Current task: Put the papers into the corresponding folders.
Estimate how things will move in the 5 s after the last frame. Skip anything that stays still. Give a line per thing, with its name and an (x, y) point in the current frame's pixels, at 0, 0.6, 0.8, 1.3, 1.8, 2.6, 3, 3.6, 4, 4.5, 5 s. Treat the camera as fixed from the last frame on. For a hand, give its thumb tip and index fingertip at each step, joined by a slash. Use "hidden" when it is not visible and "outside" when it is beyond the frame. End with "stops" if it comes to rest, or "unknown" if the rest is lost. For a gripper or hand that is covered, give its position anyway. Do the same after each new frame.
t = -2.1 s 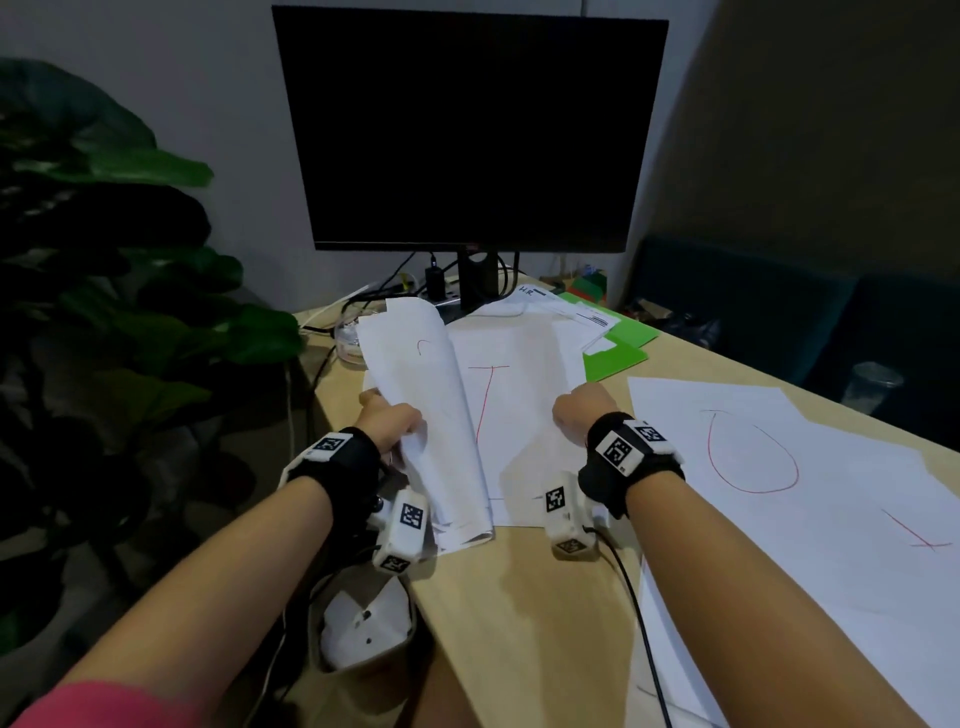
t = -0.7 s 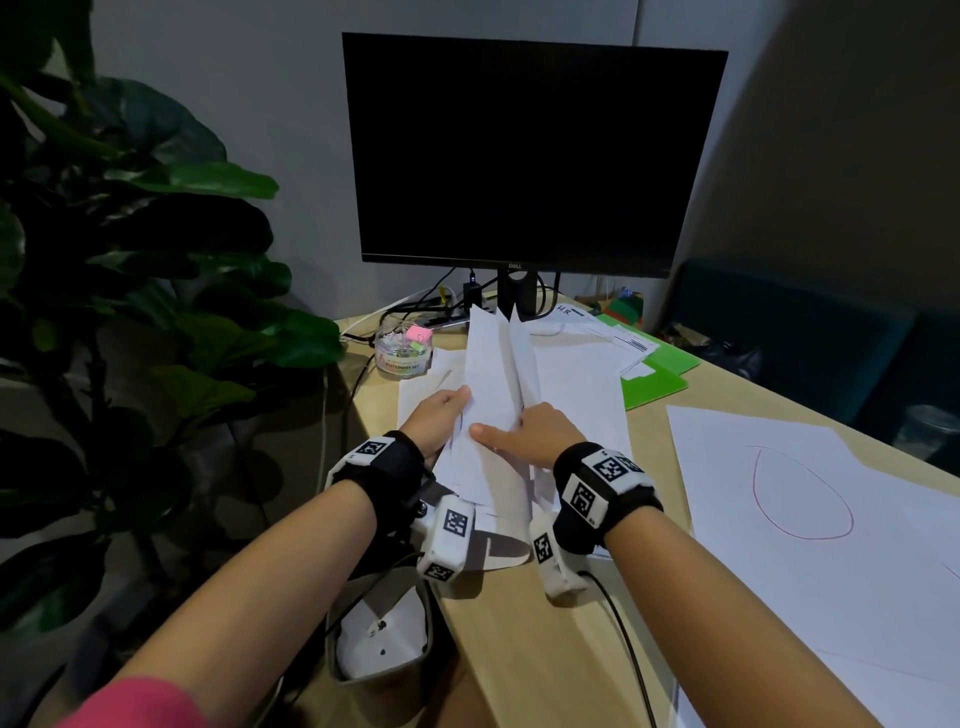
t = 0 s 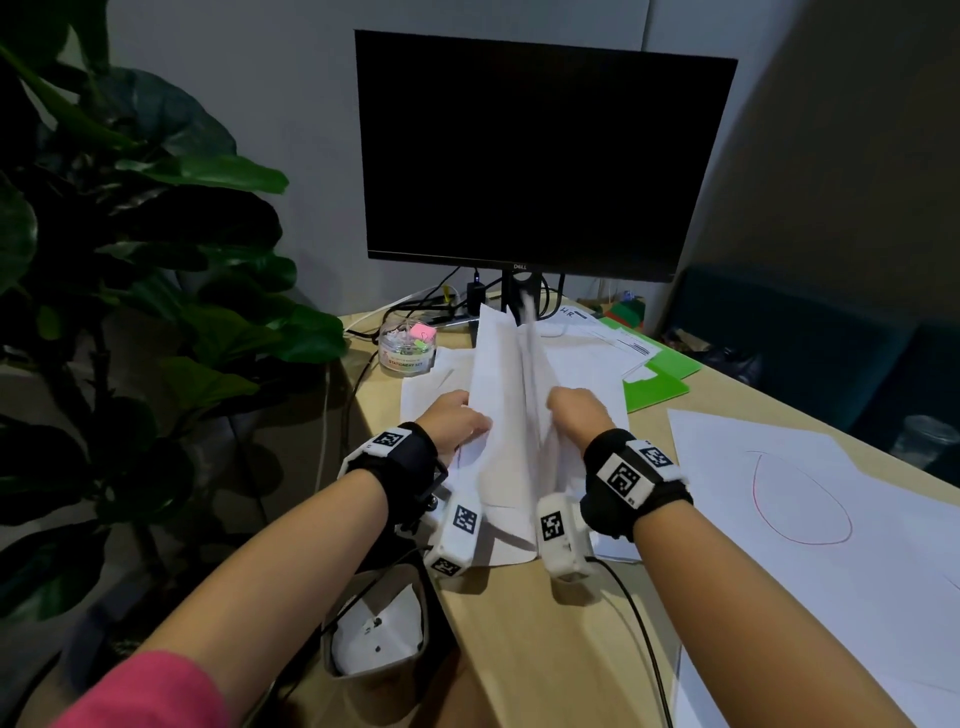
stack of white lettered sheets: (507, 428) (500, 438) (502, 439) (501, 434) (485, 433) (509, 437) (497, 433) (482, 429) (502, 438) (517, 437) (528, 440)
white sheet with red letter O: (798, 501) (798, 501) (798, 501) (798, 501) (798, 501) (798, 501) (798, 501) (798, 501) (798, 501) (798, 501) (812, 537)
left hand: (488, 428)/(492, 417) (448, 440)/(488, 406) (482, 396)/(502, 414) (476, 426)/(465, 423) (458, 425)/(450, 425) (525, 418)/(525, 429) (477, 404)/(462, 407) (437, 413)/(419, 407) (475, 439)/(477, 394) (530, 445)/(506, 424) (537, 450)/(529, 445)
right hand: (554, 402)/(549, 411) (551, 444)/(597, 447) (522, 432)/(542, 449) (585, 455)/(585, 447) (587, 447)/(607, 432) (541, 427)/(531, 430) (567, 443)/(571, 437) (591, 477)/(594, 461) (538, 458)/(538, 438) (657, 462)/(678, 458) (833, 587)/(886, 603)

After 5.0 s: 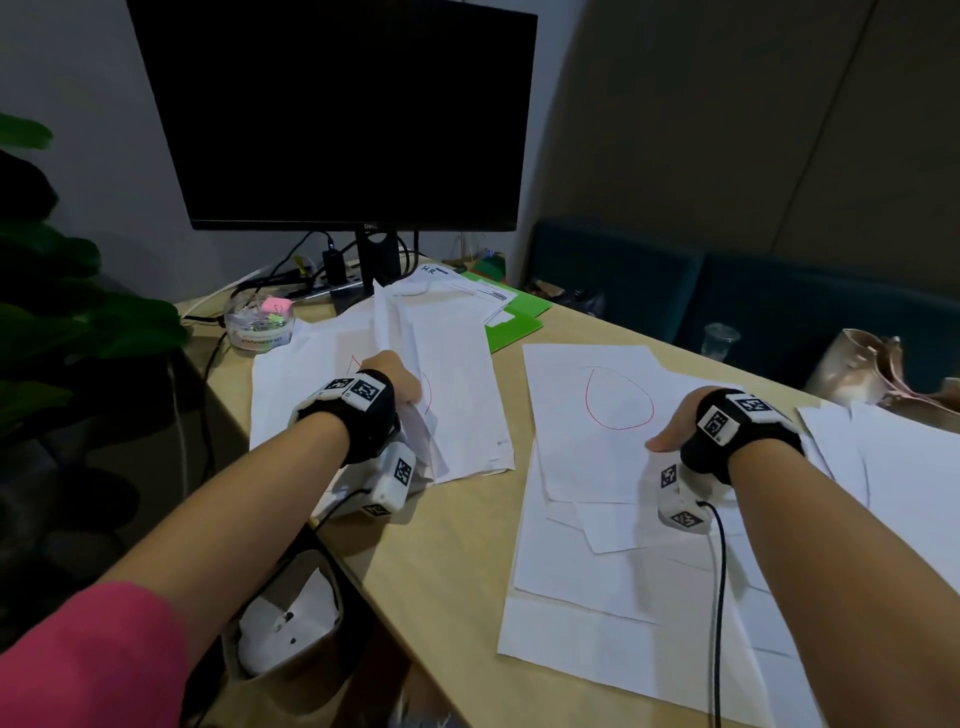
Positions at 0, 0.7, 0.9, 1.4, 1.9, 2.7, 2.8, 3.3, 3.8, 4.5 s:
stack of white lettered sheets: (398, 387) (396, 385) (385, 392) (363, 391) (387, 401) (375, 395) (376, 395) (378, 401) (362, 386) (384, 388)
white sheet with red letter O: (615, 405) (609, 253) (523, 277) (465, 362) (459, 390) hidden hidden hidden hidden hidden
hole-punched sheet with red letter E: (695, 412) (695, 412) (695, 412) (695, 412) (695, 412) (645, 443) (646, 441) (560, 355) (498, 271) (502, 339)
left hand: (409, 396)/(398, 391) (392, 372)/(378, 362) (381, 359)/(366, 352) (370, 346)/(356, 327) (443, 354)/(427, 393) (471, 393)/(436, 370) (474, 395)/(429, 377) (403, 390)/(400, 384) (336, 363)/(312, 297) (377, 381)/(381, 366)
right hand: (647, 450)/(680, 451) (674, 267)/(685, 246) (609, 307)/(611, 292) (539, 364)/(541, 358) (480, 395)/(476, 406) (623, 444)/(620, 400) (631, 442)/(628, 415) (571, 314)/(568, 316) (556, 242)/(560, 181) (556, 312)/(537, 278)

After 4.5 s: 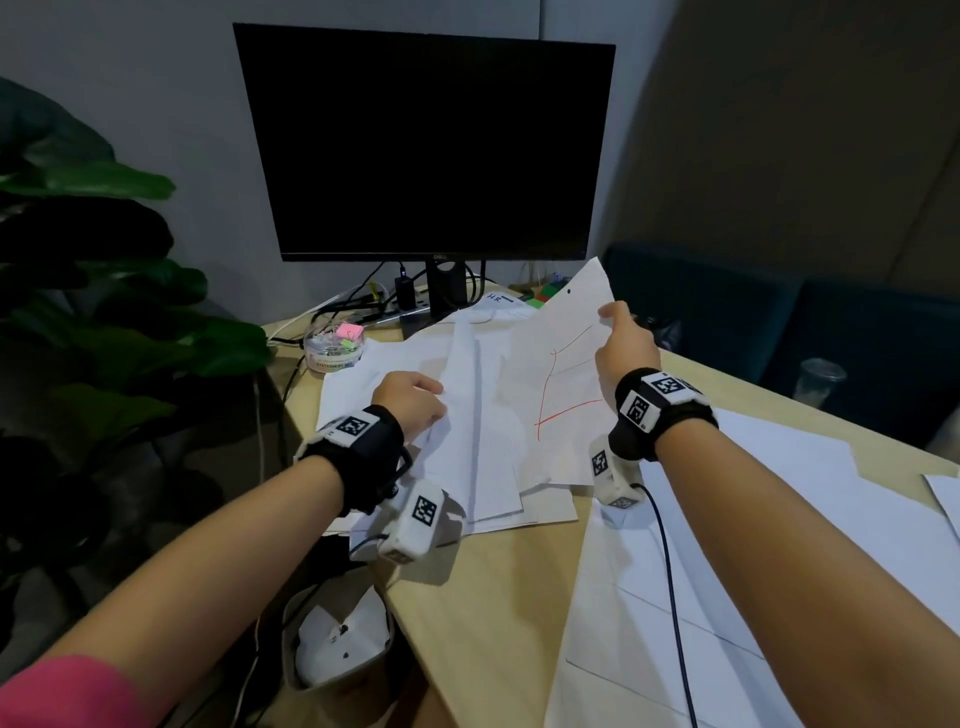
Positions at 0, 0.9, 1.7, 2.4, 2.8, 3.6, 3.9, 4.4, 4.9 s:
stack of white lettered sheets: (442, 420) (401, 433) (426, 425) (425, 421) (429, 421) (438, 432) (439, 435) (432, 428) (430, 430)
hole-punched sheet with red letter E: (562, 383) (503, 285) (475, 403) (473, 395) (499, 393) (612, 452) stops
left hand: (436, 413)/(440, 398) (356, 435)/(352, 453) (453, 415)/(457, 432) (502, 445)/(439, 419) (502, 443)/(465, 436) (447, 434)/(436, 431) (446, 435)/(430, 432) (481, 415)/(440, 439) (429, 427)/(423, 431)
right hand: (624, 350)/(605, 314) (584, 285)/(565, 231) (494, 362)/(519, 398) (494, 444)/(518, 431) (512, 437)/(524, 425) (660, 417)/(669, 419) (564, 402)/(568, 400) (480, 428)/(481, 421) (476, 421)/(472, 425)

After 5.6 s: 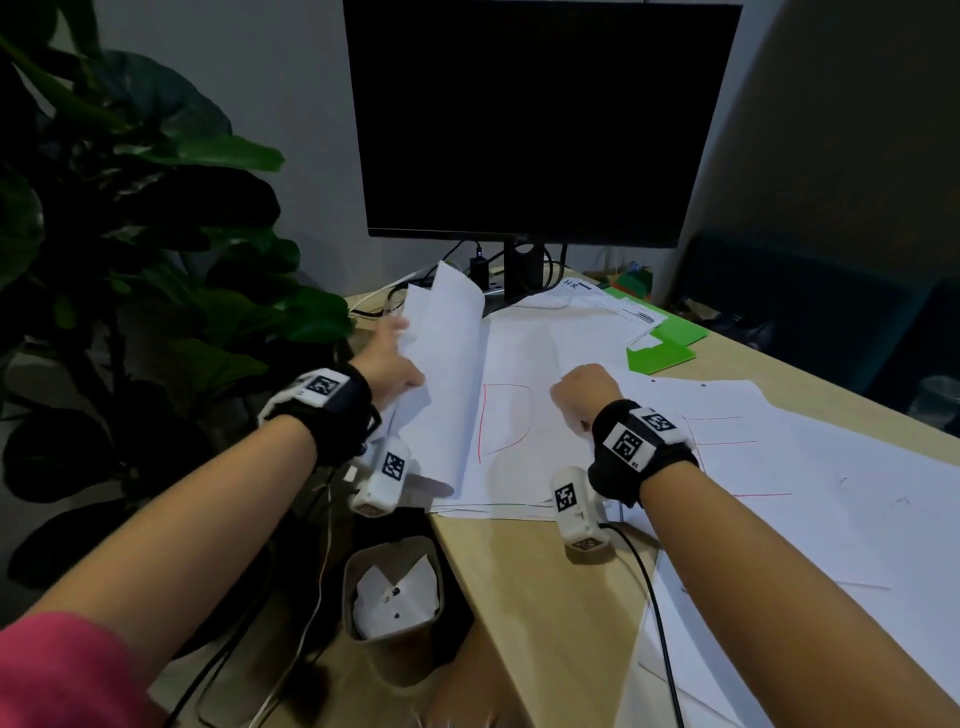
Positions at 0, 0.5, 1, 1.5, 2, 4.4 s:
stack of white lettered sheets: (462, 402) (493, 405) (526, 422) (512, 418) (467, 409) (570, 414)
hole-punched sheet with red letter E: (717, 453) (717, 453) (733, 482) (742, 386) (579, 368) hidden
left hand: (419, 382)/(417, 341) (494, 405)/(475, 403) (496, 417)/(487, 405) (480, 392)/(473, 386) (457, 364)/(451, 357) (666, 409)/(630, 407)
right hand: (559, 391)/(559, 389) (506, 412)/(512, 417) (767, 513)/(796, 508) (791, 365)/(810, 363) (652, 372)/(655, 367) (878, 457)/(882, 453)

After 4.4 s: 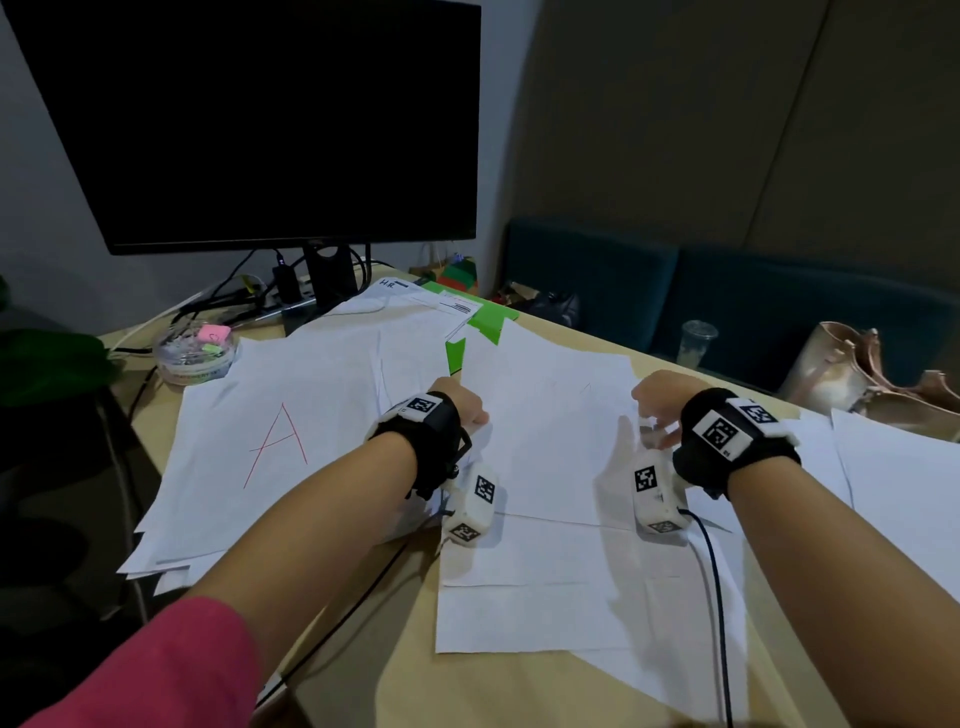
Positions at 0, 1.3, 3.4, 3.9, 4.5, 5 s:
white sheet with red letter M: (555, 420) (488, 267) hidden (546, 409) stops
left hand: (479, 396)/(449, 400) (514, 243)/(517, 275) unknown
right hand: (641, 401)/(643, 398) (492, 279)/(480, 277) unknown

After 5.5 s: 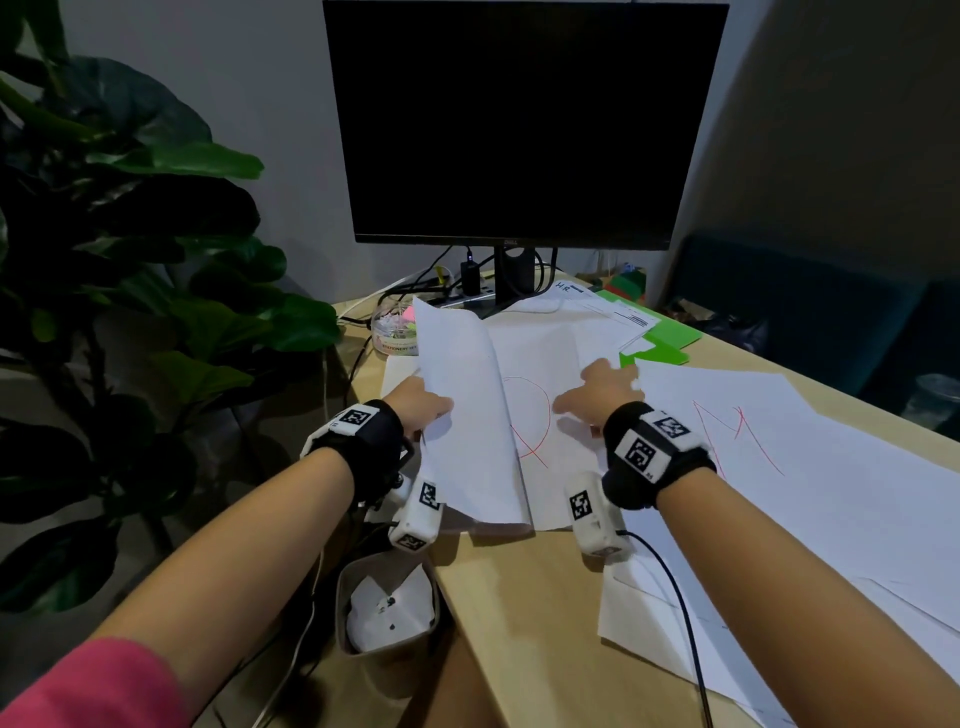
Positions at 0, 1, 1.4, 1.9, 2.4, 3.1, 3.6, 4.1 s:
stack of white lettered sheets: (487, 420) (490, 414) (493, 409) (462, 406) (469, 411) (497, 414) stops
left hand: (448, 407)/(453, 401) (489, 378)/(486, 417) (489, 407)/(477, 415) (452, 395)/(458, 387) (467, 397)/(471, 390) (488, 407)/(481, 409) stops
right hand: (550, 410)/(587, 381) (531, 376)/(520, 382) (532, 393)/(525, 404) (603, 415)/(604, 411) (560, 420)/(592, 409) (766, 493)/(797, 489) (766, 490)/(823, 501) (807, 506)/(818, 500)

